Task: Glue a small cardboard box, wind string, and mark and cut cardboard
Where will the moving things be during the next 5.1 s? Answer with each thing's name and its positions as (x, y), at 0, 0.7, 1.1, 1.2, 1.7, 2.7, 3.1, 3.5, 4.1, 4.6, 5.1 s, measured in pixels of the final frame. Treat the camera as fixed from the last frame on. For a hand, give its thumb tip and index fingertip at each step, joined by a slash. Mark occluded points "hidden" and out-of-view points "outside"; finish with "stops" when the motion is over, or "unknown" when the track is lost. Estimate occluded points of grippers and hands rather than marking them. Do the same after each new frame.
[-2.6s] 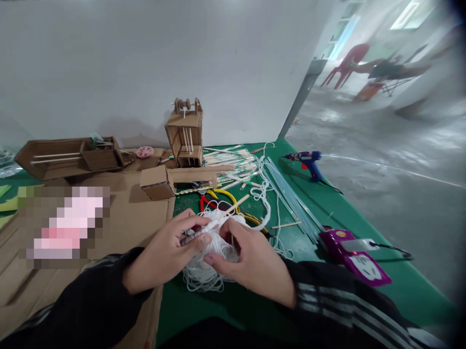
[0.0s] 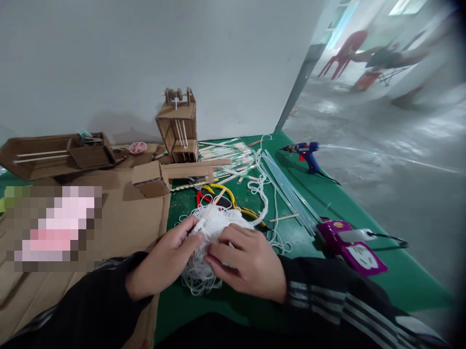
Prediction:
wooden stick wound with string: (205, 214) (202, 216) (200, 216) (199, 215) (195, 214) (196, 215) (206, 230) (208, 231) (208, 232) stops
left hand: (205, 231)/(205, 237) (202, 230)/(200, 238) (199, 228)/(201, 233) (199, 227)/(200, 231) (199, 233)/(200, 228) (198, 224)/(194, 229) (201, 239)/(199, 234) (202, 237)/(201, 233) (204, 238)/(204, 230) (203, 239)/(202, 235) (201, 241)/(208, 235)
right hand: (211, 256)/(212, 256) (209, 247)/(210, 244) (207, 252)/(213, 248) (210, 250)/(214, 248) (212, 249)/(212, 250) (215, 240)/(208, 237) (211, 237)/(214, 228) (211, 233)/(213, 234) (212, 229)/(211, 234) (216, 224)/(219, 231) (215, 227)/(218, 233)

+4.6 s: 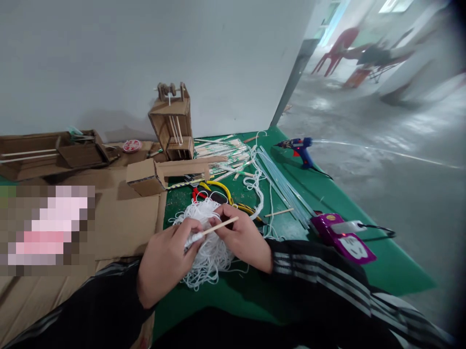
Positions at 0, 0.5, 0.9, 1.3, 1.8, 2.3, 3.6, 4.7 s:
tangled bundle of white string: (207, 246) (207, 246) (207, 247) (209, 255) (211, 264) (208, 259) stops
wooden stick wound with string: (207, 232) (206, 231) (208, 236) (210, 242) (206, 250) (203, 238) (206, 237) (219, 254)
left hand: (200, 235)/(199, 232) (198, 237)/(204, 231) (199, 236)/(209, 224) (206, 247)/(211, 252) (210, 253)/(217, 258) (205, 243)/(219, 235) (198, 241)/(203, 236) (195, 246)/(209, 239)
right hand: (212, 220)/(215, 226) (211, 223)/(214, 228) (210, 222)/(212, 231) (207, 226)/(214, 236) (207, 226)/(210, 235) (221, 230)/(211, 225) (214, 242)/(209, 244) (215, 233)/(207, 222)

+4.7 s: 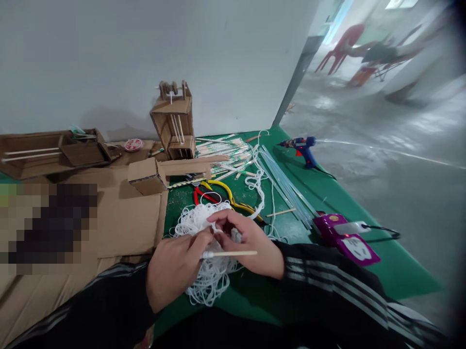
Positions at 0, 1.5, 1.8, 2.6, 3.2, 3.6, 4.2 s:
wooden stick wound with string: (221, 254) (209, 247) (207, 242) (193, 225) (199, 233) (200, 234) (172, 216)
left hand: (196, 246)/(210, 239) (192, 240)/(202, 234) (192, 239)/(201, 232) (196, 227)/(196, 226) (202, 242)/(201, 227) (205, 251)/(208, 233) (193, 220)/(197, 223)
right hand: (216, 233)/(209, 222) (212, 254)/(206, 253) (220, 252)/(202, 253) (220, 253)/(205, 249) (216, 252)/(209, 248) (222, 247)/(215, 248) (217, 247)/(215, 246)

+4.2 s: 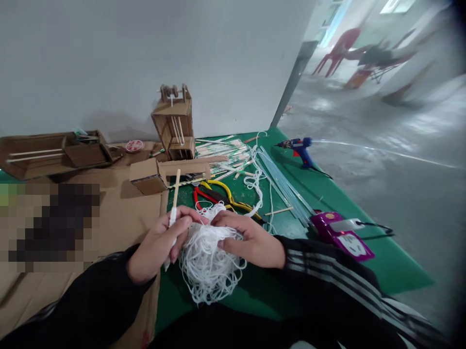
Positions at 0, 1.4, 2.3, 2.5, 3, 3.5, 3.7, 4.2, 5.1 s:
tangled bundle of white string: (210, 257) (216, 272) (216, 274) (215, 275) (215, 281) stops
wooden stick wound with string: (173, 213) (179, 213) (193, 224) (193, 223) (203, 226) (196, 224) (195, 224) (197, 227) (193, 223)
left hand: (193, 217)/(197, 220) (196, 230)/(189, 238) (210, 246)/(209, 232) (209, 246)/(209, 234) (218, 263)/(208, 236) (211, 258)/(208, 235) (207, 258)/(207, 236) (210, 254)/(210, 236) (214, 245)/(207, 231)
right hand: (217, 243)/(214, 242) (217, 245)/(213, 247) (212, 240)/(212, 247) (213, 243)/(214, 249) (212, 252)/(212, 250) (213, 249)/(212, 252) (214, 252)/(216, 254) (212, 256)/(211, 251) (216, 254)/(217, 251)

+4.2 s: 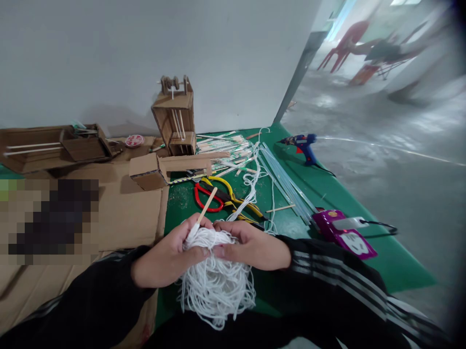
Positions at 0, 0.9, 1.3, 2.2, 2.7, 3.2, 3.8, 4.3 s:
wooden stick wound with string: (198, 223) (194, 219) (193, 215) (195, 216) (196, 218) (201, 219) (193, 217) (187, 214)
left hand: (211, 251)/(211, 233) (215, 242)/(208, 228) (214, 237)/(206, 230) (213, 234)/(206, 228) (215, 249)/(208, 227) (208, 231)/(207, 237) (204, 226)/(197, 237) (201, 226)/(202, 225)
right hand: (213, 253)/(212, 247) (218, 251)/(218, 248) (219, 247)/(220, 245) (222, 251)/(221, 246) (218, 246)/(217, 242) (223, 240)/(218, 241) (210, 255)/(211, 240) (218, 241)/(216, 236)

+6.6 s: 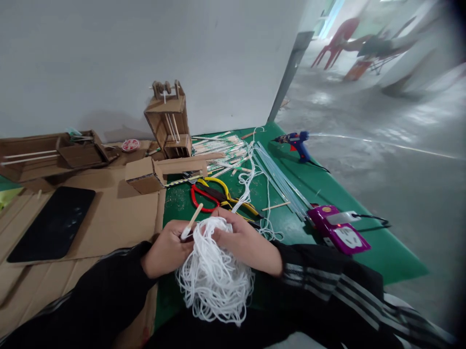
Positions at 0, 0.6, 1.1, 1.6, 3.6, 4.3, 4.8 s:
tangled bundle of white string: (215, 269) (206, 268) (198, 270) (200, 270) (203, 270) (207, 272) (208, 271)
left hand: (213, 242)/(200, 252) (210, 244)/(198, 249) (206, 253)/(198, 255) (205, 254)/(194, 254) unknown
right hand: (203, 233)/(213, 230) (211, 244)/(213, 248) (201, 259)/(201, 239) (205, 258)/(215, 264) (226, 260)/(225, 264) (218, 247)/(214, 265) (217, 249)/(212, 262)

